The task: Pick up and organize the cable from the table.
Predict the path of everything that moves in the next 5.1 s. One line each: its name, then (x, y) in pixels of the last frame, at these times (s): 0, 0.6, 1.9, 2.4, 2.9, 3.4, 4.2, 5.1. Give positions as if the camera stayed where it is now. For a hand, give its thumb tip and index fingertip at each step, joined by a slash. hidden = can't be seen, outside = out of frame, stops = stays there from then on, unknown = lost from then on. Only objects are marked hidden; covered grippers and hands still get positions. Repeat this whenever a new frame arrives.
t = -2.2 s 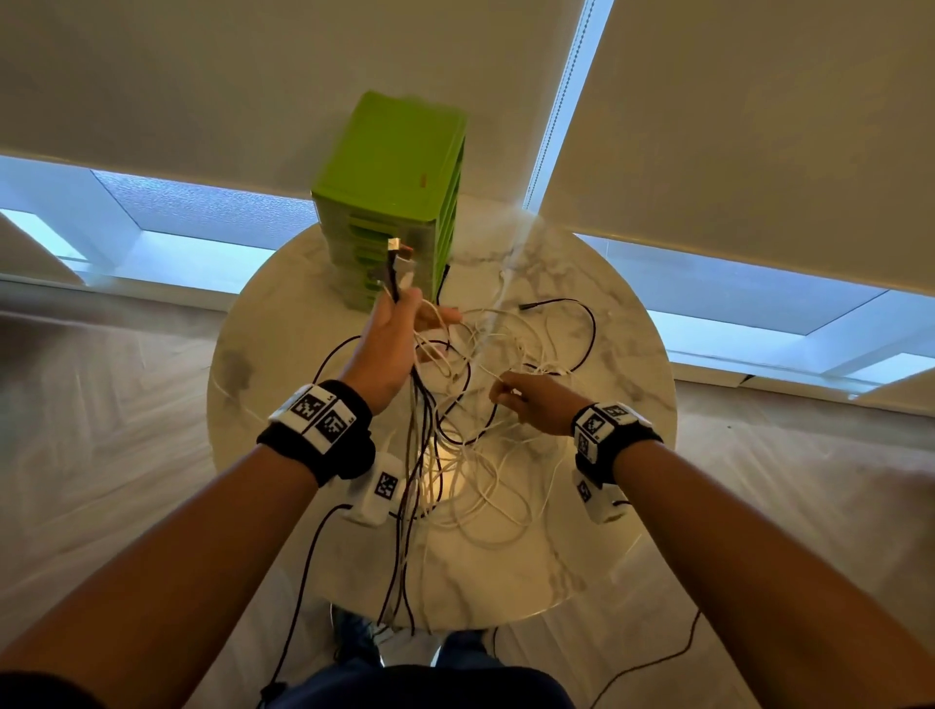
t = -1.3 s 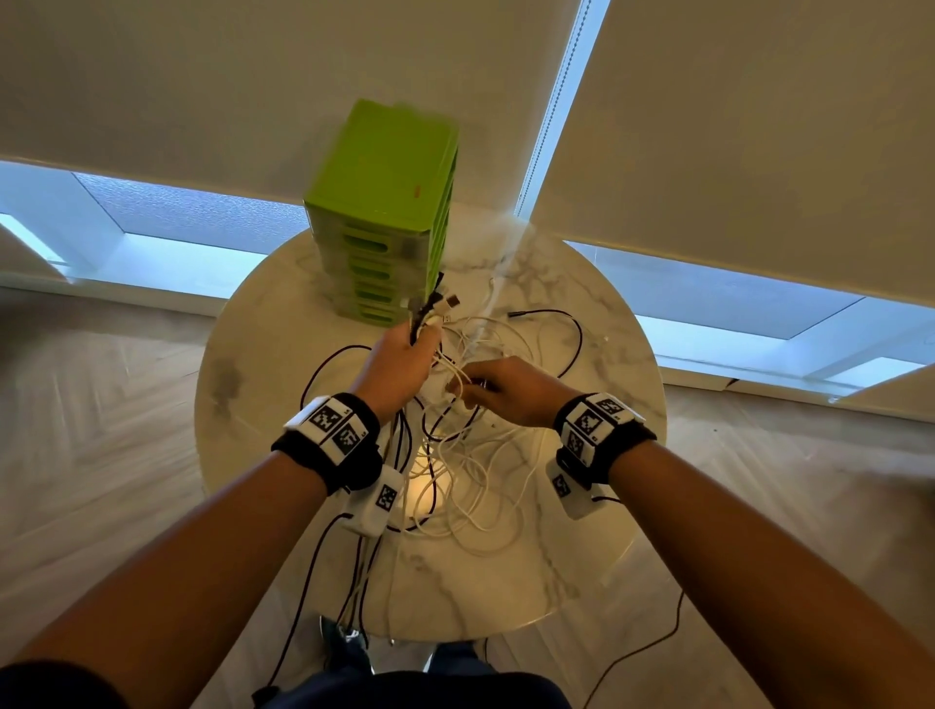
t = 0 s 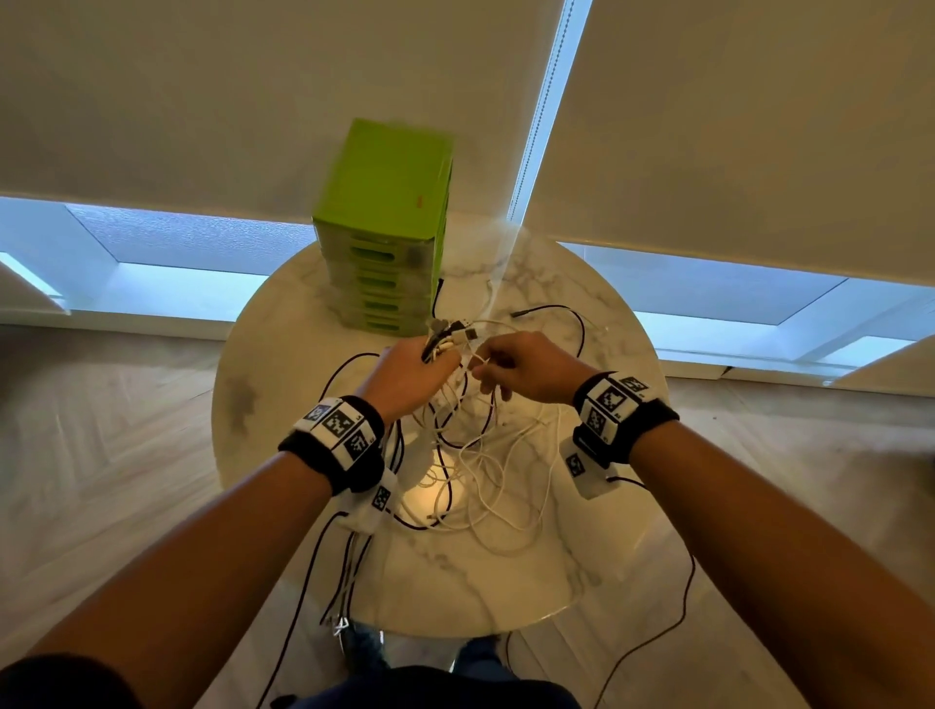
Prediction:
bundle of black and white cables: (400, 430) (439, 448) (563, 524) (530, 508) (547, 503) (574, 447) (454, 413) (455, 429)
white cable: (473, 358) (560, 396) (618, 507) (640, 470) hidden hidden hidden hidden
left hand: (454, 353)/(443, 373) (519, 355)/(506, 382) (636, 425)/(628, 451) (591, 402)/(583, 393) (586, 387)/(588, 403) (580, 395)/(576, 387) (441, 317)/(445, 324) (434, 360)/(424, 363)
right hand: (477, 367)/(478, 373) (570, 409)/(572, 435) (573, 525)/(573, 491) (650, 509)/(644, 521) (593, 549)/(604, 460) (559, 445)/(577, 469) (493, 385)/(490, 390) (498, 303)/(504, 310)

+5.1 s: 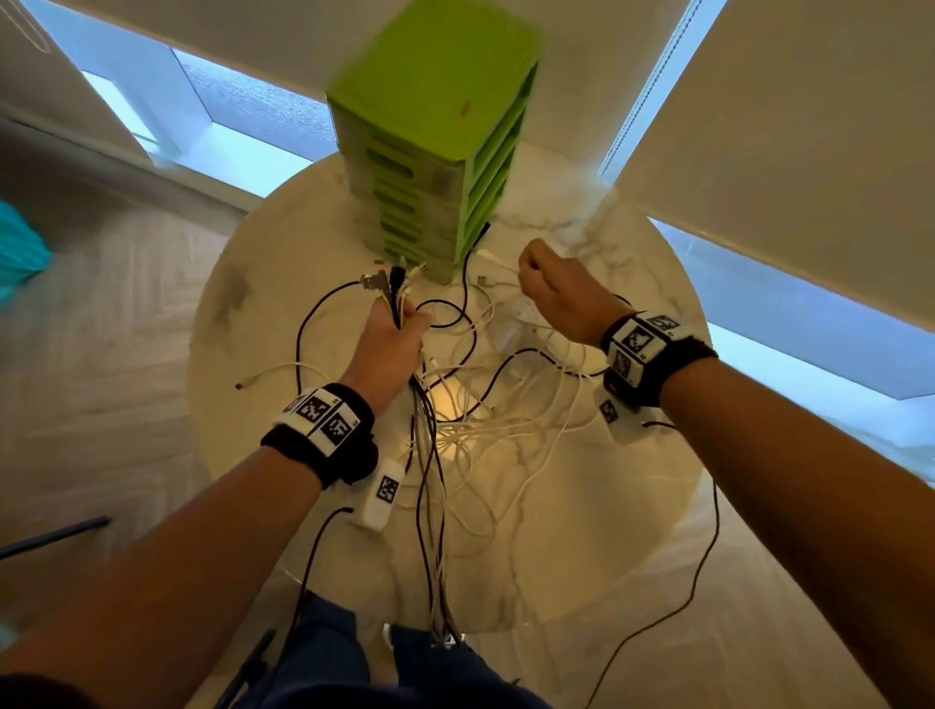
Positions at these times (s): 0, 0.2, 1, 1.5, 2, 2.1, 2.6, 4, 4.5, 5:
bundle of black and white cables: (422, 402) (427, 398) (367, 402) (376, 423) (368, 366) (355, 348) (365, 382) (351, 390) (301, 382) (445, 494)
white cable: (508, 268) (458, 293) (486, 360) (462, 336) (476, 330) (476, 339) (475, 309) (467, 355) (456, 338) (536, 517)
left hand: (425, 315)/(411, 315) (433, 277)/(429, 303) (347, 241)/(354, 284) (463, 302)/(462, 332) (390, 200)/(424, 232) (366, 181)/(395, 231) (469, 283)/(461, 297) (454, 316)/(435, 331) (420, 300)/(398, 317) (591, 429)/(587, 406)
right hand: (523, 269)/(528, 281) (468, 296)/(474, 305) (513, 362)/(510, 369) (472, 333)/(481, 357) (507, 387)/(500, 392) (514, 387)/(508, 398) (478, 306)/(480, 323) (470, 367)/(474, 368) (472, 391)/(477, 353) (597, 688)/(587, 674)

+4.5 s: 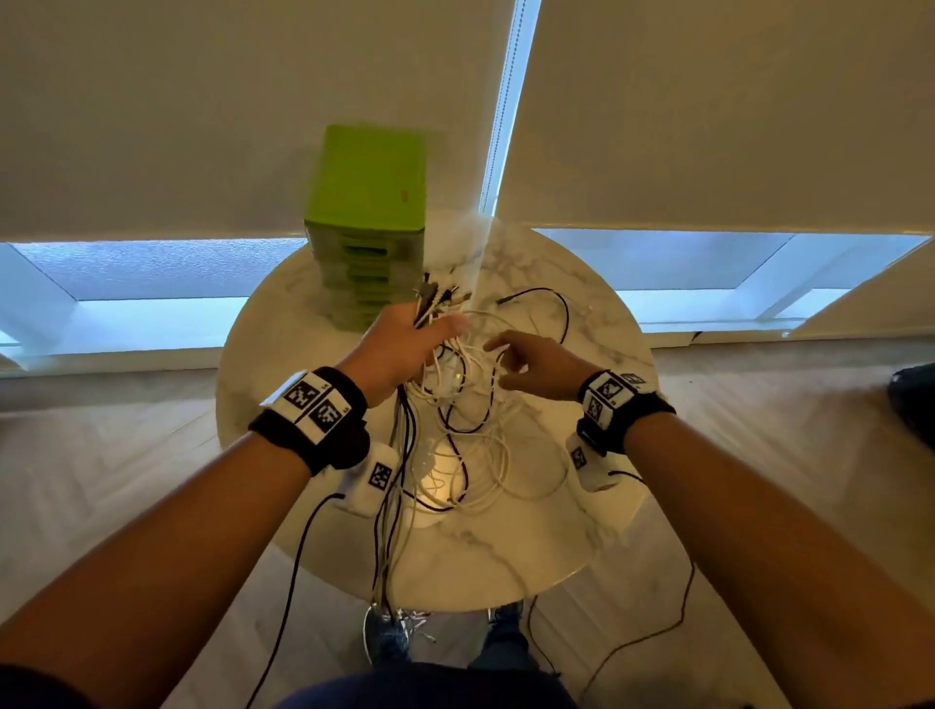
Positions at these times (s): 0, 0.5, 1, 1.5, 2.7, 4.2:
bundle of black and white cables: (403, 411) (532, 441) (589, 459) (581, 439) (574, 433) (478, 398)
white cable: (482, 339) (596, 419) (632, 460) hidden hidden hidden
left hand: (463, 315)/(452, 334) (603, 341)/(587, 338) (637, 366)/(629, 356) (591, 350)/(600, 347) (583, 334)/(589, 353) (452, 315)/(451, 317)
right hand: (501, 378)/(488, 352) (682, 530)/(671, 530) (629, 473)/(620, 495) (630, 490)/(636, 424) (558, 481)/(560, 414) (495, 454)/(516, 458)

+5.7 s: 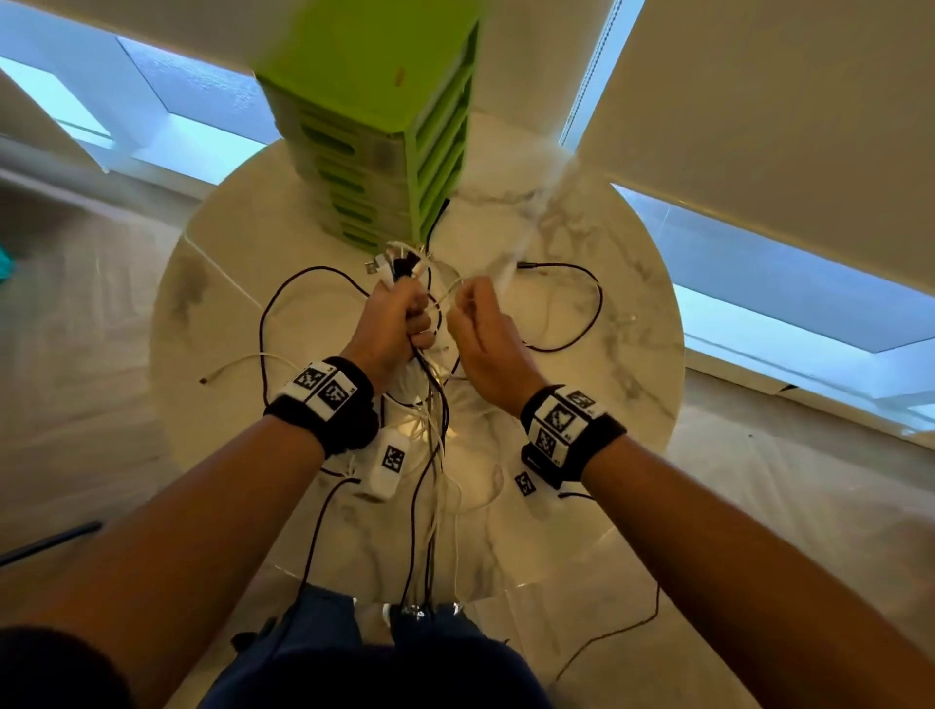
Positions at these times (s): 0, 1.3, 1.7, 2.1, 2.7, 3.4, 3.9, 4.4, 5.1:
bundle of black and white cables: (432, 383) (347, 402) (348, 400) (356, 406) (325, 385) (313, 390) (270, 366) (323, 381) (267, 340)
white cable: (453, 285) (441, 295) (414, 273) (414, 270) (424, 307) (417, 316) (401, 240) (399, 301) (408, 318)
left hand: (429, 288)/(412, 293) (380, 266)/(378, 269) (390, 288)/(387, 302) (388, 286)/(385, 309) (332, 266)/(322, 278) (347, 247)/(340, 291) (251, 240)/(258, 261) (388, 283)/(395, 278) (305, 209)/(292, 229)
right hand: (456, 309)/(462, 314) (455, 288)/(463, 298) (422, 263)/(432, 275) (411, 278)/(421, 288) (442, 311)/(442, 314) (440, 370)/(443, 374) (460, 294)/(465, 332) (392, 316)/(412, 346) (470, 351)/(481, 358)

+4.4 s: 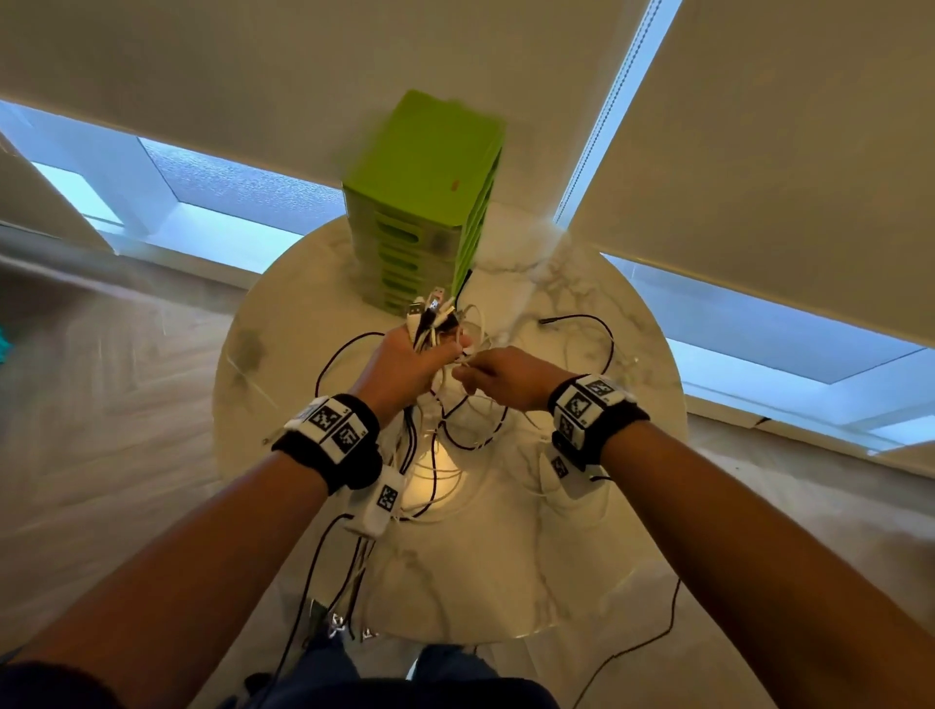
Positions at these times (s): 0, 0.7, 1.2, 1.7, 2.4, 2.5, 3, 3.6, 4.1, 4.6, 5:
bundle of black and white cables: (408, 427) (362, 394) (362, 418) (403, 424) (502, 567) (503, 559) (519, 573) (540, 578) (520, 528) (485, 509) (520, 506)
white cable: (465, 355) (466, 370) (455, 339) (521, 446) (599, 553) (639, 564) (583, 555) (561, 557) (565, 522) (598, 498) (584, 503)
left hand: (460, 341)/(465, 337) (393, 285)/(387, 302) (439, 339)/(438, 349) (489, 330)/(484, 346) (636, 532)/(624, 535) (625, 513)/(614, 515) (630, 506)/(617, 518) (646, 476)/(622, 500) (591, 413)/(566, 450) (560, 372)/(536, 417) (589, 396)/(560, 411)
right hand: (457, 369)/(470, 394) (511, 398)/(517, 403) (464, 352)/(459, 359) (551, 481)/(554, 501) (589, 559)/(574, 556) (613, 598)/(603, 587) (573, 577)/(566, 581) (553, 572)/(554, 555) (581, 539)/(574, 548) (629, 519)/(629, 540) (536, 567)/(564, 500)

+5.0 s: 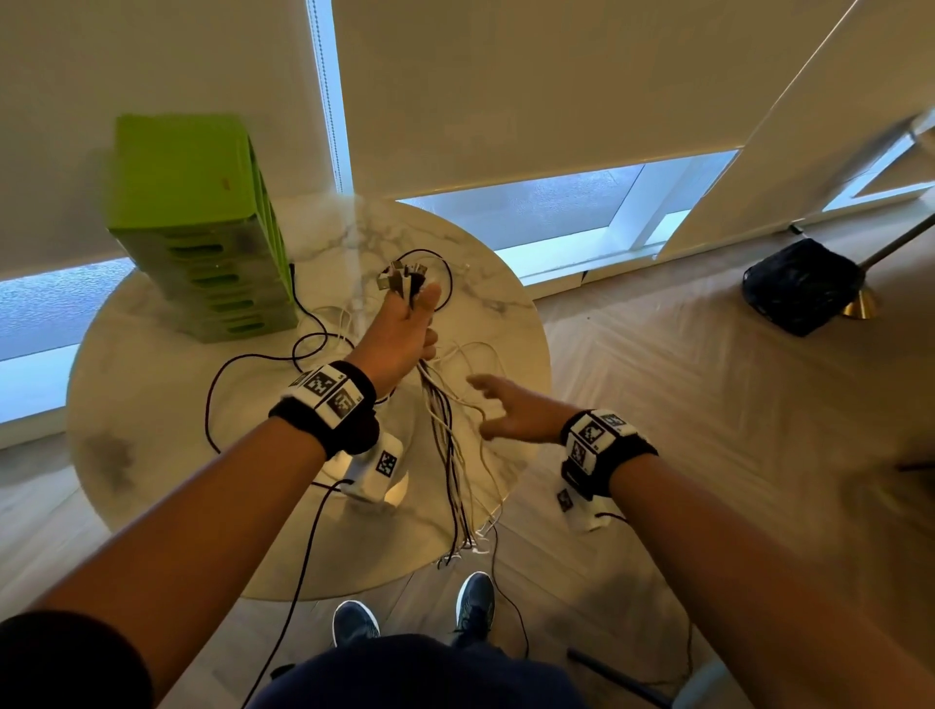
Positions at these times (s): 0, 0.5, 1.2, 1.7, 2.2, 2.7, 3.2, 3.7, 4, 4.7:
bundle of black and white cables: (435, 390) (453, 367) (353, 385) (365, 388) (408, 392) (403, 389) (386, 392) (360, 395) (346, 396) (349, 399)
white cable: hidden hidden (460, 366) (460, 366) (458, 358) (416, 307) (375, 338) (367, 367) (388, 334) (356, 310)
left hand: (433, 283)/(421, 306) (423, 294)/(441, 345) (302, 297)/(294, 295) (308, 289)/(300, 290) (361, 318)/(358, 323) (370, 320)/(365, 325) (342, 302)/(355, 328) (284, 289)/(309, 295) (305, 280)/(316, 299) (311, 275)/(338, 317)
right hand: (476, 434)/(470, 381) (438, 368)/(442, 377) (397, 473)/(419, 461) (446, 424)/(440, 423) (451, 401)/(457, 397) (426, 330)/(435, 333) (381, 347)/(385, 356) (389, 377)/(401, 394) (415, 335)/(426, 351) (375, 324)/(392, 343)

